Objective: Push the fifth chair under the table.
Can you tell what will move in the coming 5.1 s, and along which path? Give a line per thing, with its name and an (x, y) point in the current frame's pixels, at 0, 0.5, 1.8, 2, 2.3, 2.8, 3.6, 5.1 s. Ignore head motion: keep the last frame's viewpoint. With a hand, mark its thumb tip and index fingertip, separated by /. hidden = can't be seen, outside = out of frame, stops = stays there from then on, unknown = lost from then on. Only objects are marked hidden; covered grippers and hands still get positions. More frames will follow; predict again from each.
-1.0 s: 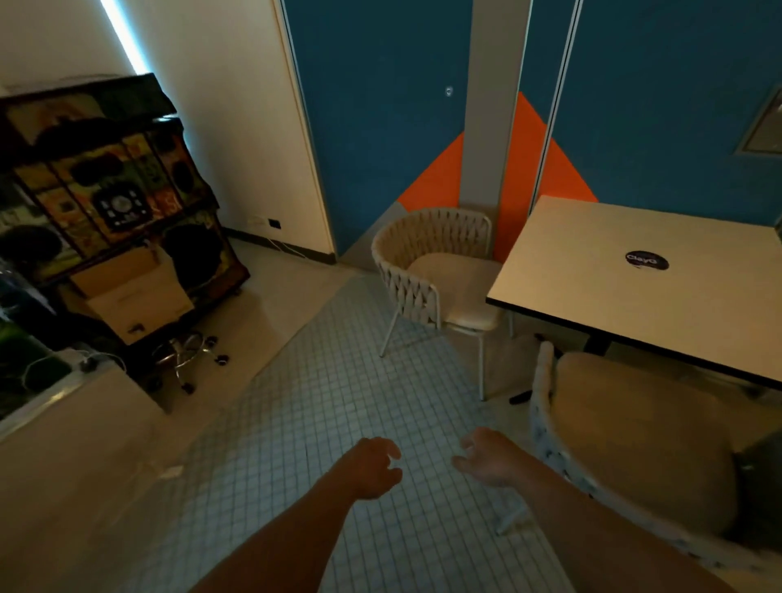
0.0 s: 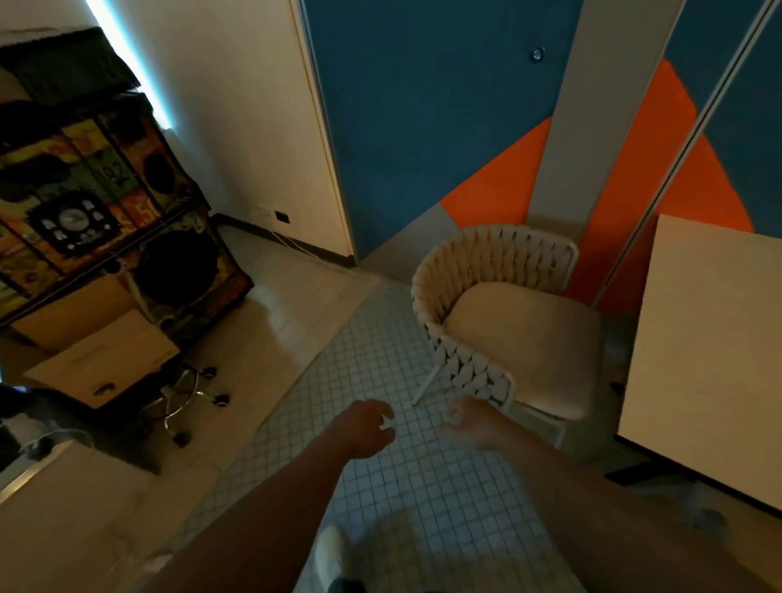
gray woven-back chair with seat cushion: (507, 336) (507, 336) (507, 336) (507, 336) (504, 333) (512, 343) (547, 358) (550, 361)
left hand: (394, 430)/(391, 415) (356, 313)/(360, 309) (428, 245)/(420, 239) (441, 246)/(437, 254) (451, 248)/(458, 250) (458, 259)/(465, 262) (492, 271)/(499, 271) (504, 267)/(509, 272)
right hand: (438, 426)/(447, 431) (390, 326)/(401, 334) (414, 259)/(407, 270) (425, 265)/(417, 282) (434, 279)/(431, 290) (439, 288)/(436, 295) (475, 306)/(471, 309) (487, 316)/(477, 329)

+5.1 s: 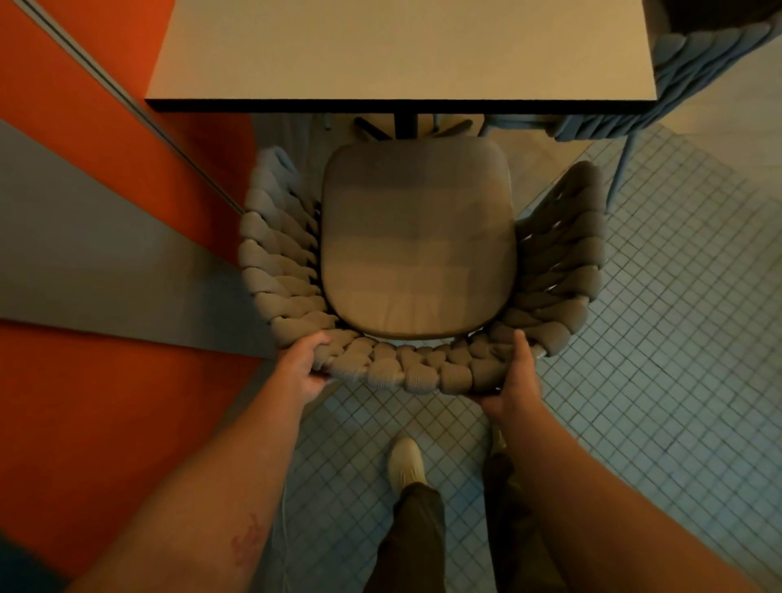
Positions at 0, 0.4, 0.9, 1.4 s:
left hand: (333, 341)/(328, 334) (331, 353)/(326, 342) (330, 362)/(329, 350) (333, 333)/(332, 323)
right hand: (506, 323)/(492, 345) (502, 351)/(504, 362) (496, 361)/(501, 368) (497, 336)/(503, 344)

